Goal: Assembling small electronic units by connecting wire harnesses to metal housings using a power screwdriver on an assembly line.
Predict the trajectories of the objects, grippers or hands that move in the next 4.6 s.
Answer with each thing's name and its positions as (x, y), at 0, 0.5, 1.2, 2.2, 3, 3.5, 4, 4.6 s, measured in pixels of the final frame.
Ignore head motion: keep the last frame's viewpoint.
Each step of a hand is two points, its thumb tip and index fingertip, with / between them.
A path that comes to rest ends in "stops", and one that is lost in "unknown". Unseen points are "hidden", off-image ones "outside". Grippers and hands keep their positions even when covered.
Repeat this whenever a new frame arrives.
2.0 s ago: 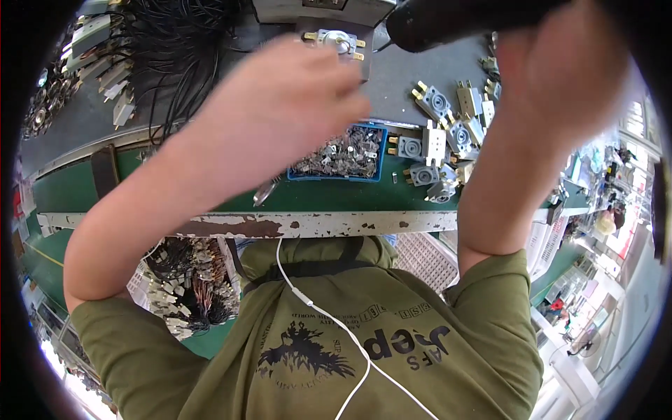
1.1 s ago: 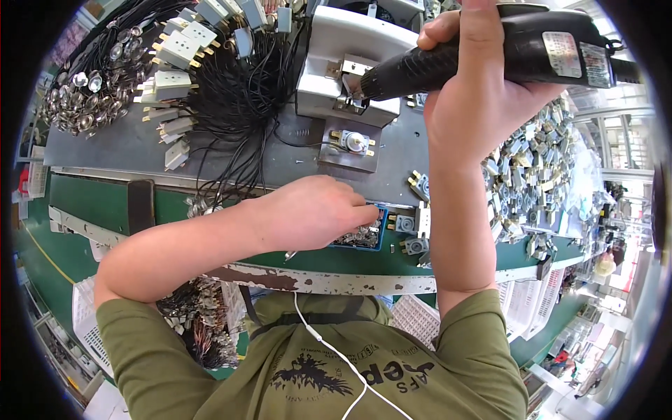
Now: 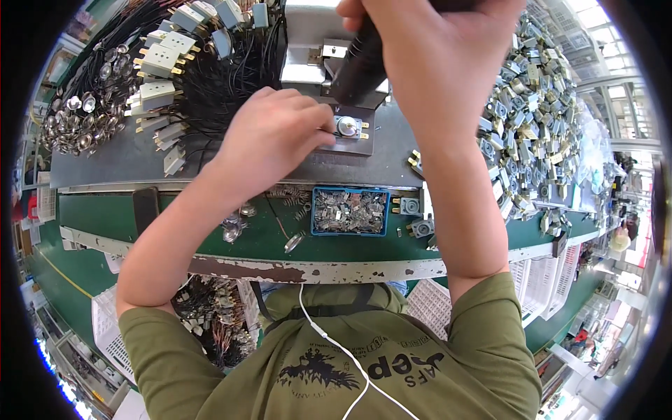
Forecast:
black electric screwdriver: (373, 47) (412, 39) (353, 78) (495, 45) (459, 17) stops
grey thermostat housing with brass tabs: hidden hidden hidden hidden (441, 86) (441, 86) (441, 86) (441, 100)
left hand: (327, 137)/(320, 128) (323, 137)/(321, 130) (330, 135)/(327, 113) (341, 143)/(358, 132) outside unknown
right hand: outside outside (295, 13)/outside (455, 4)/outside (626, 228)/(653, 171) unknown

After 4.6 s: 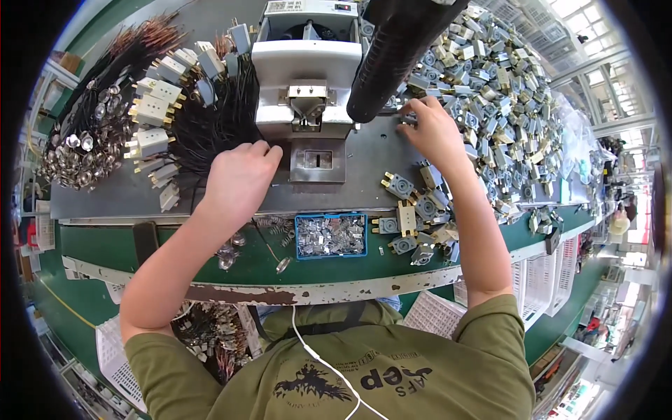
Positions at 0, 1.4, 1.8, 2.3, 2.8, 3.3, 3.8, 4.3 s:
grey thermostat housing with brass tabs: (408, 119) (317, 160) stops
black wire with round metal cap: (282, 265) (282, 262) (315, 207) (351, 210) (370, 223) (366, 193) (345, 174) (347, 163)
left hand: (261, 169)/(266, 162) (227, 149)/(231, 129) (254, 147)/(256, 136) (294, 160)/(297, 149) (307, 165)/(312, 157) (298, 198)/(305, 187) (292, 184)/(293, 175) (298, 199)/(308, 184)
right hand: (406, 127)/(405, 110) (292, 289)/(288, 270) (316, 210)/(317, 201) (359, 215)/(345, 196) (350, 239)/(341, 198) (358, 208)/(355, 185) (350, 175)/(337, 158) (336, 178)/(325, 161)

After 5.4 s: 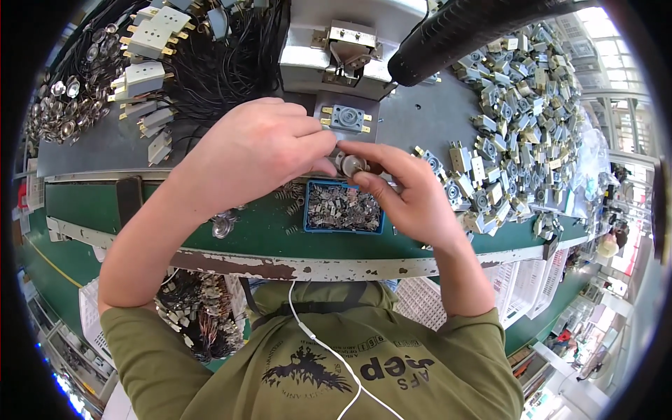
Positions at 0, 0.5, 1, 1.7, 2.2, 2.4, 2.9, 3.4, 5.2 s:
black electric screwdriver: (467, 27) (467, 27) (448, 34) (509, 18) outside outside outside (366, 16) (447, 51)
black wire with round metal cap: (353, 165) (353, 113) (350, 119) (351, 121) (352, 121) (349, 121) (352, 121) (350, 121) (349, 116)
left hand: (324, 170)/(310, 151) (324, 136)/(352, 93) (334, 134)/(349, 108) (338, 132)/(353, 111) (338, 132)/(355, 112) (335, 132)/(352, 111) (333, 134)/(356, 108) (332, 135)/(352, 110) (331, 128)/(343, 107)
right hand: (360, 172)/(346, 137) (392, 141)/(405, 88) (581, 65)/(607, 45) unknown

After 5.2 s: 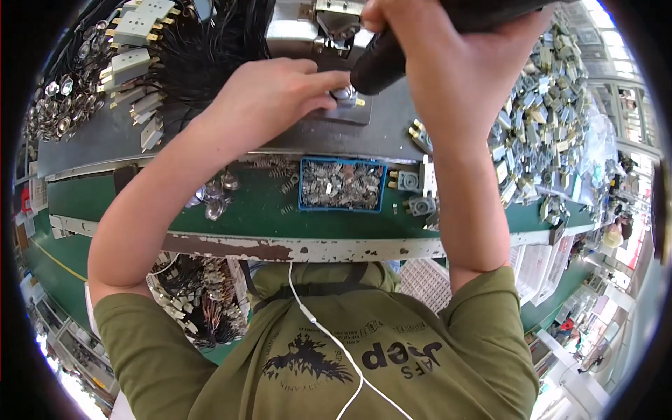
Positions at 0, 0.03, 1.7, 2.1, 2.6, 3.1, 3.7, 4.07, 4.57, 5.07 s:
black electric screwdriver: (441, 21) (442, 29) outside outside (495, 4) outside outside (490, 1) outside outside
grey thermostat housing with brass tabs: (345, 97) (344, 100) (340, 96) (340, 96) (343, 100) (341, 101) (347, 101) (343, 99) (336, 112) hidden
left hand: (325, 106)/(338, 85) (322, 104)/(335, 84) (338, 196)/(341, 189) (328, 161)/(334, 155) (320, 110)/(316, 102) (315, 111)/(316, 102) (322, 106)/(314, 87) (328, 113)/(329, 88) (319, 123)/(337, 106) outside

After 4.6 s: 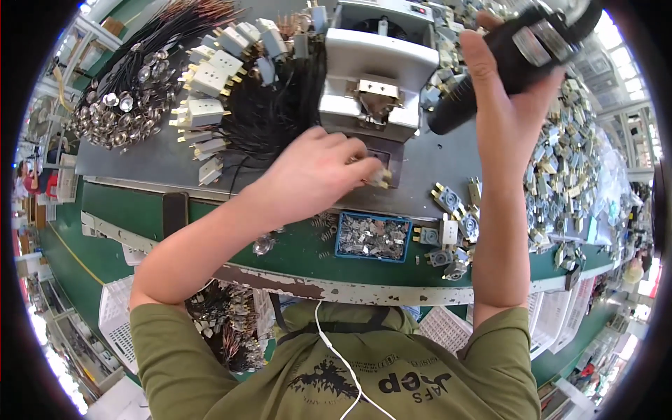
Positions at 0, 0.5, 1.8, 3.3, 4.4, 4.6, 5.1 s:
grey thermostat housing with brass tabs: (447, 199) (447, 199) (432, 185) (379, 159) stops
black wire with round metal cap: hidden hidden hidden (271, 211) (313, 237) (305, 240) (313, 216)
left hand: (357, 181)/(373, 168) (246, 41)/(259, 14) (312, 132)/(311, 122) (257, 196)/(245, 189) (266, 211)/(253, 207) (266, 206)/(258, 202) (289, 143)/(284, 135)
right hand: (467, 42)/(519, 19) (443, 163)/(454, 124) (428, 199)/(440, 147) (275, 186)/(279, 192) (301, 214)/(294, 179) (286, 214)/(285, 195) (306, 194)/(300, 189)

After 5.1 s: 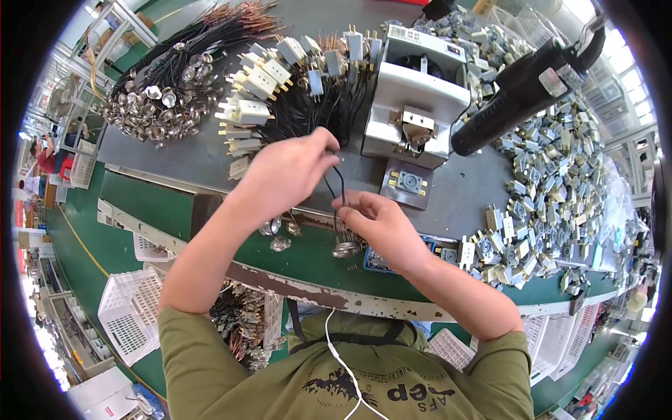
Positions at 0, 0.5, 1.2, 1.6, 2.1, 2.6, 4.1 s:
black wire with round metal cap: (346, 229) (394, 284) (418, 237) (431, 257) (436, 224) (427, 206) (403, 223)
left hand: (330, 160)/(326, 152) (338, 133)/(331, 122) (402, 185)/(401, 175) (402, 187)/(402, 176) (375, 220)/(382, 211) (378, 207)/(385, 198) (378, 227)/(376, 210)
right hand: (343, 208)/(335, 203) (380, 248)/(360, 245) (412, 241)/(410, 227) (410, 268)/(409, 231) (426, 236)/(422, 217) (428, 209)/(410, 192) (404, 234)/(393, 208)

